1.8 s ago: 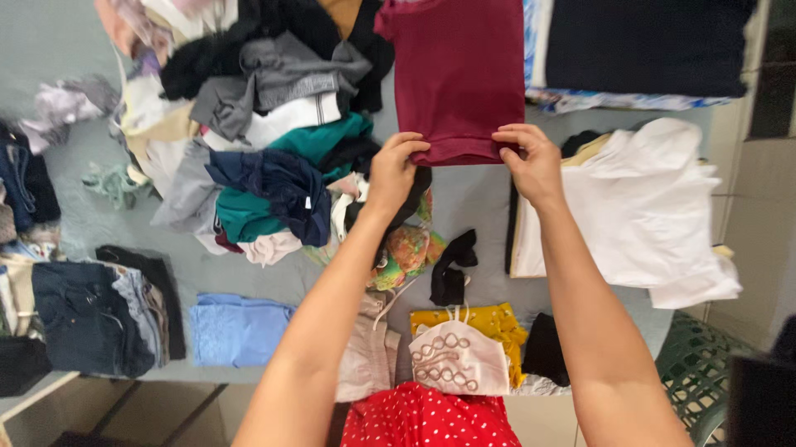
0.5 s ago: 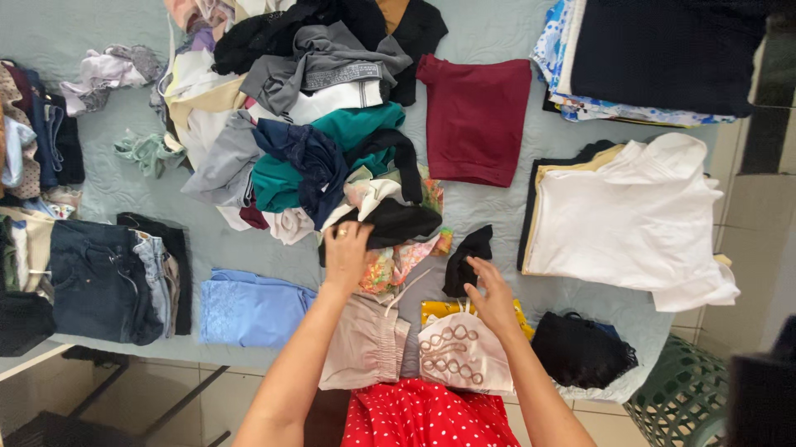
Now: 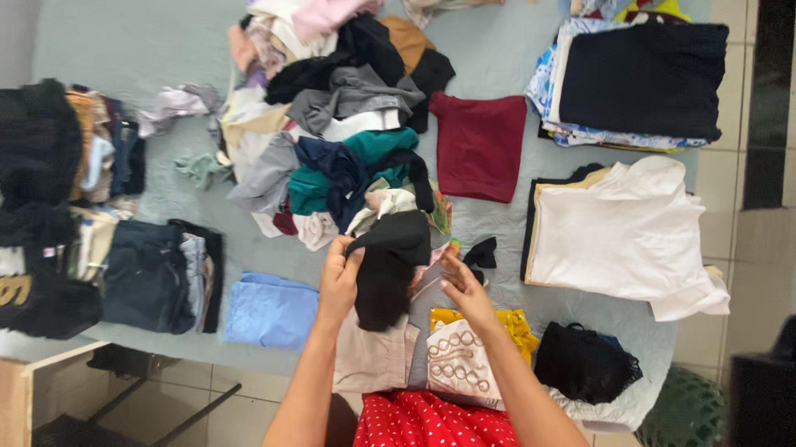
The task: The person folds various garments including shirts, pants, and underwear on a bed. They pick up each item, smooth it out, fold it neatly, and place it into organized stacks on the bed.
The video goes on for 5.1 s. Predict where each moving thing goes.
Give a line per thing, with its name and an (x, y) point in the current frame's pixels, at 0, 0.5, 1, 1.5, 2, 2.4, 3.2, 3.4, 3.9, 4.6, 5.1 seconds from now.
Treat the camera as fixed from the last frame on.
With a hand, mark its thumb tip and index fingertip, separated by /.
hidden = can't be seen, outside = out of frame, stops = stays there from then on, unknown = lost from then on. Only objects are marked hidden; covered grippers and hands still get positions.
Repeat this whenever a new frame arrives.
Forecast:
black shorts: (388, 264) (354, 330) (344, 331) (372, 338) (355, 361) outside (347, 399) (336, 423) (407, 399) (519, 372) (510, 334)
left hand: (362, 247)/(363, 248) (276, 319)/(283, 300) (264, 334)/(273, 323) (377, 353)/(386, 340) (363, 382)/(361, 372) outside/(230, 416) (174, 382)/(192, 385) (194, 384)/(196, 372) (240, 360)/(244, 375) (379, 322)/(374, 322) (516, 375)/(518, 374)
right hand: (441, 284)/(446, 255) (430, 312)/(423, 271) (430, 331)/(433, 285) (429, 357)/(416, 344) (387, 378)/(392, 354) outside/(373, 433) (512, 409)/(525, 407) outside/(547, 434) (610, 422)/(626, 413) (662, 337)/(677, 326) (505, 384)/(536, 354)

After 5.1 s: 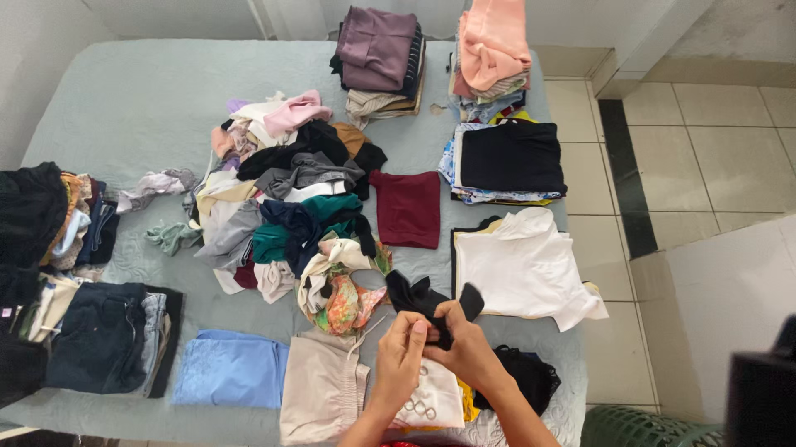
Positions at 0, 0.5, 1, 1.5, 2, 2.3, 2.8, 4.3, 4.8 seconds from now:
maroon shorts: (408, 209) (408, 209) (408, 209) (408, 209) (408, 209) (408, 209) (408, 209) (357, 261) (385, 279)
black shorts: (423, 305) (431, 319) (410, 305) (414, 233) (411, 228) (413, 228) (414, 223) (420, 212) (443, 207)
left hand: (422, 322)/(426, 327) (391, 318)/(394, 300) (377, 318)/(386, 302) (388, 214)/(391, 202) (385, 249)/(394, 239) (392, 224)/(387, 218) (390, 235)/(380, 242) (352, 268)/(348, 256) (367, 292)/(366, 278)
right hand: (421, 343)/(440, 314) (460, 298)/(463, 283) (454, 317)/(448, 306) (451, 228)/(444, 219) (450, 262)/(439, 250) (444, 220)/(448, 219) (424, 239)/(431, 249) (435, 233)/(452, 207) (420, 260)/(409, 261)

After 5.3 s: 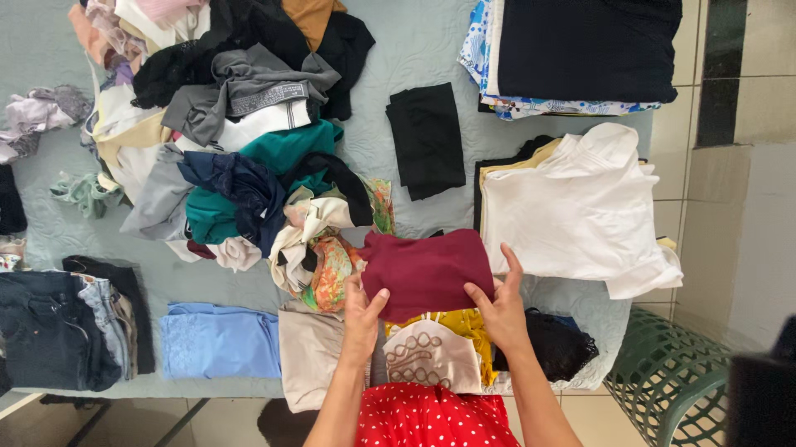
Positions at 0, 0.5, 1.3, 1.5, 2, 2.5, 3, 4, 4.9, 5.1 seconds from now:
maroon shorts: (427, 273) (421, 239) (424, 124) stops
teal shirt: (289, 150) (289, 150) (289, 150) (289, 150) (289, 150) (288, 142) (352, 222) (347, 301) (252, 367) (290, 330)
navy garment: (243, 191) (243, 191) (243, 191) (243, 191) (243, 191) (229, 173) (329, 296) (411, 355) stops
left hand: (384, 294)/(368, 268) (380, 232)/(393, 228) (405, 126)/(384, 125) (423, 130)/(400, 107) (374, 176)/(358, 150) (286, 160)/(275, 157) (365, 284)/(362, 272) (310, 312)/(302, 292) (303, 378)/(285, 352) (292, 392)/(301, 353)
right hand: (467, 284)/(498, 250) (466, 280)/(469, 265) (432, 169)/(439, 157) (439, 172)/(443, 156) (445, 203)/(447, 176) (443, 282)/(440, 266) (395, 244)/(428, 218) outside outside (267, 401)/(281, 327)

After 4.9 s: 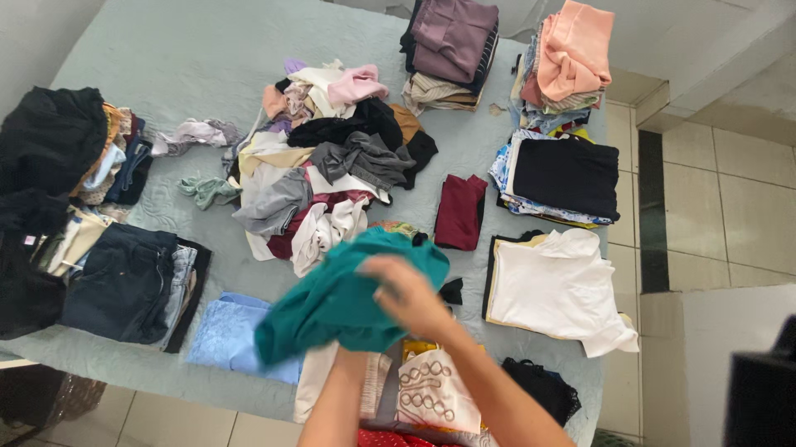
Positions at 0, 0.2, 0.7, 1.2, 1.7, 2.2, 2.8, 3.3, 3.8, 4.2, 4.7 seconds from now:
teal shirt: (346, 298) (377, 282) (381, 294) (420, 296) (406, 323) (417, 328) (451, 309) (556, 330) (596, 410) (636, 424) (691, 436)
left hand: (393, 299)/(386, 278) (401, 285)/(405, 272) (357, 277)/(371, 274) (309, 318)/(288, 292) (290, 342)/(252, 316) (255, 350)/(239, 345) (268, 328)/(263, 300) (449, 419)/(452, 382) outside outside outside
right hand: (380, 296)/(363, 268) (404, 264)/(408, 242) (459, 274)/(458, 265) (549, 241)/(547, 238) (541, 268)/(553, 250) (563, 276)/(572, 279) (680, 281)/(672, 264) (776, 299)/(779, 263) outside (779, 375)/(783, 365) outside/(784, 435)

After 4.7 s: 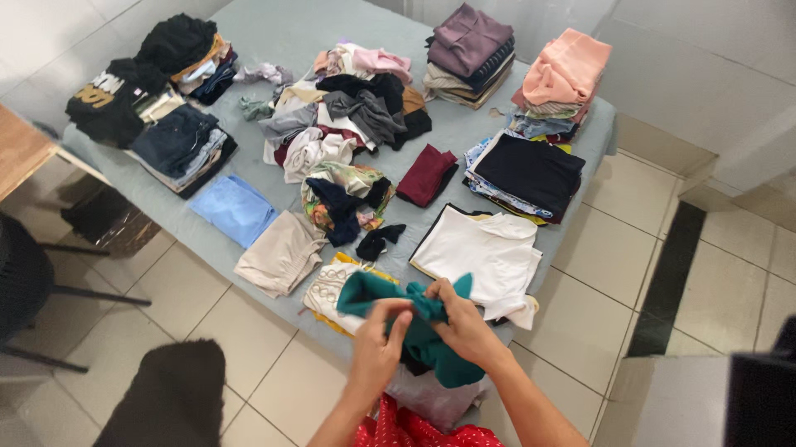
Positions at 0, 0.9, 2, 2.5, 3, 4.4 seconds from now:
teal shirt: (417, 323) (502, 275) (488, 252) (487, 248) (486, 262) (512, 270)
left hand: (406, 313)/(404, 305) (522, 323)/(511, 311) (432, 267)/(424, 271) (454, 247)/(453, 233) (455, 249)/(447, 226) (292, 315)/(272, 288)
right hand: (431, 321)/(431, 292) (582, 237)/(576, 225) (472, 209)/(473, 205) (468, 253)/(477, 227) (483, 301)/(499, 260) (352, 296)/(367, 249)

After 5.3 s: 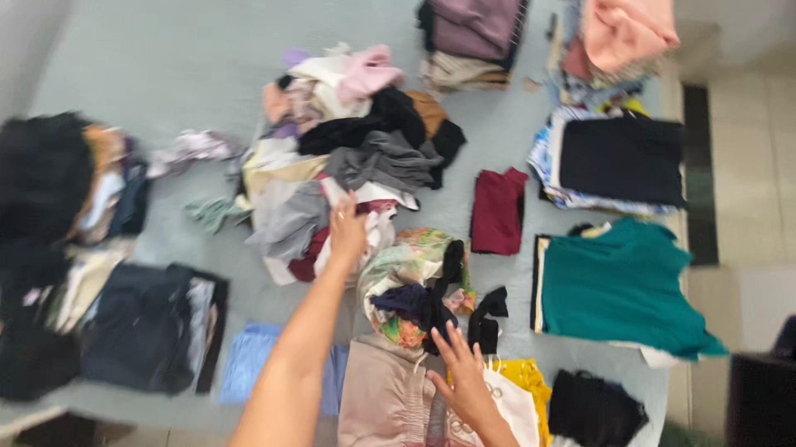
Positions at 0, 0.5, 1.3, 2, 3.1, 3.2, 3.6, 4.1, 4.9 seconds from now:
grey boxer briefs: (383, 161) (393, 175) (412, 326) (461, 387) (436, 425) (418, 417) (408, 413) (396, 393) (408, 405)
left hand: (365, 221)/(363, 216) (360, 190)/(355, 182) (386, 310)/(387, 279) (385, 390)/(384, 387) outside outside outside (361, 408)/(367, 426) (408, 435)/(404, 407)
right hand: (429, 375)/(436, 331) (424, 345)/(444, 311) (453, 329)/(459, 320) (568, 420)/(567, 406) outside/(476, 429) outside outside/(433, 441) (425, 410)/(437, 398) (435, 440)/(447, 359)

